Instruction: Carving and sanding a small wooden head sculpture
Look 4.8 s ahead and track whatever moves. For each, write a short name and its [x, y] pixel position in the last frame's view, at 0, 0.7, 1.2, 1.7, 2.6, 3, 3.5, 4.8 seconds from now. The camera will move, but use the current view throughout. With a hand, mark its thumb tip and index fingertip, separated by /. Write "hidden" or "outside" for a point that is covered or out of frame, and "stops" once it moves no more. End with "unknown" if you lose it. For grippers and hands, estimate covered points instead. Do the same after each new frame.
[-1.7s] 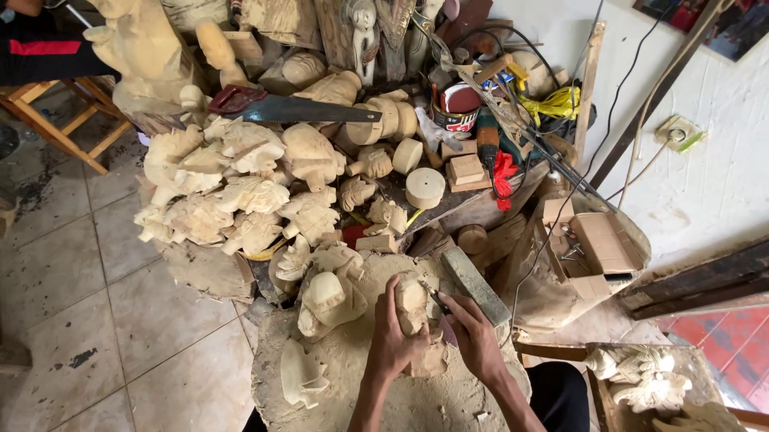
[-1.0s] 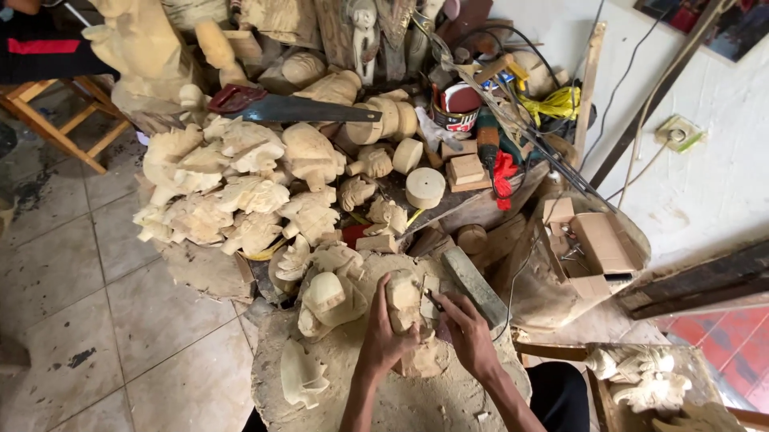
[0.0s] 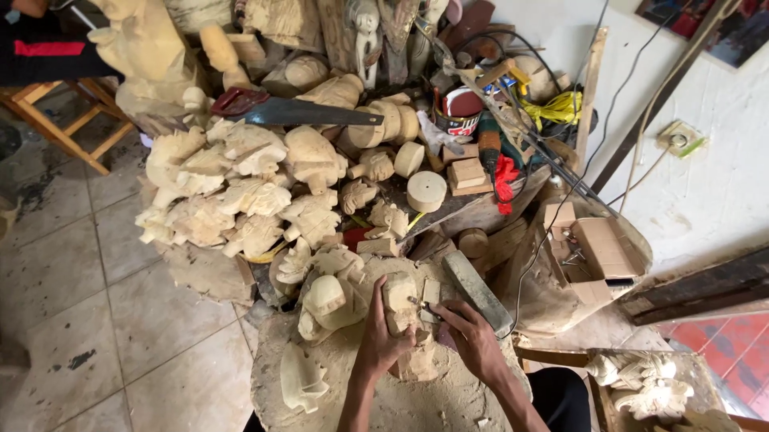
wooden head sculpture: [405, 320] [405, 321] [397, 317] [416, 302] [409, 300] stops
left hand: [411, 335]/[383, 274] [409, 330]/[383, 272] [408, 316]/[371, 272] [447, 318]/[396, 277] [438, 314]/[385, 283] stops
right hand: [447, 323]/[432, 303] [447, 329]/[433, 309] [459, 324]/[448, 301] [443, 315]/[431, 292] [453, 318]/[440, 296] [449, 322]/[434, 300] [448, 324]/[433, 306] [450, 312]/[435, 297]

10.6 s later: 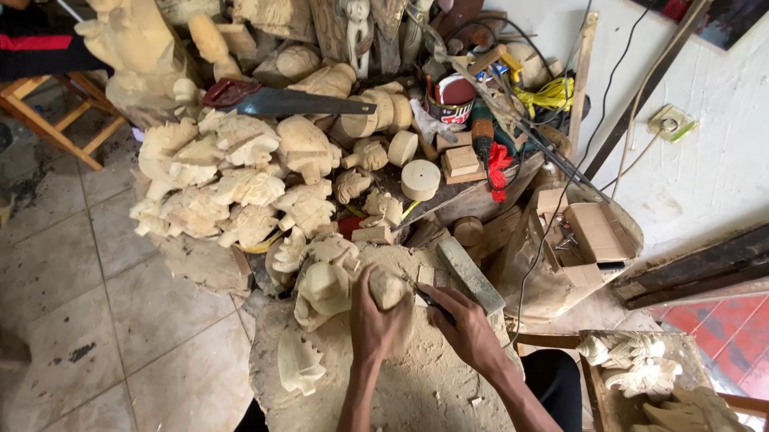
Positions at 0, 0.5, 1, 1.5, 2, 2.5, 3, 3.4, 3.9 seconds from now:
small carving knife: [427, 299] [417, 290] [420, 290] [420, 287] [418, 294] [416, 292] stops

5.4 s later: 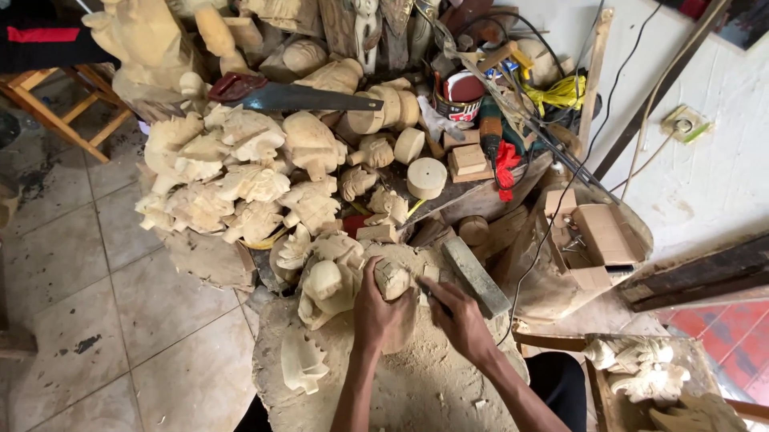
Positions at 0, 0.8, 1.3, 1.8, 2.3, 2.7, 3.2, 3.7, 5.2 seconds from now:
left hand: [412, 291]/[379, 257] [419, 288]/[388, 260] [420, 289]/[388, 255] [417, 284]/[393, 250] [421, 287]/[387, 248] [418, 288]/[386, 249] [414, 292]/[379, 249] [417, 292]/[385, 250] [420, 289]/[388, 251]

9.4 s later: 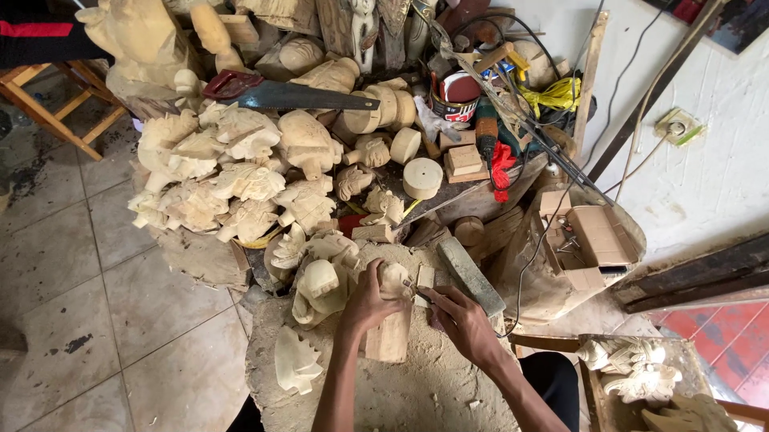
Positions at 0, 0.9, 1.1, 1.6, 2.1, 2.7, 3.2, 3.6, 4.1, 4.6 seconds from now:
small carving knife: [422, 295] [407, 282] [405, 283] [406, 282] [405, 280] [400, 271] [400, 272] [400, 270] [401, 272] [410, 272]
right hand: [436, 307]/[419, 286] [428, 297]/[415, 284] [428, 298]/[413, 286] [424, 294]/[408, 284] [423, 293]/[408, 285] [423, 287]/[406, 279] [425, 284]/[405, 278] [424, 283]/[405, 276] [424, 286]/[408, 280] [422, 285]/[411, 283]

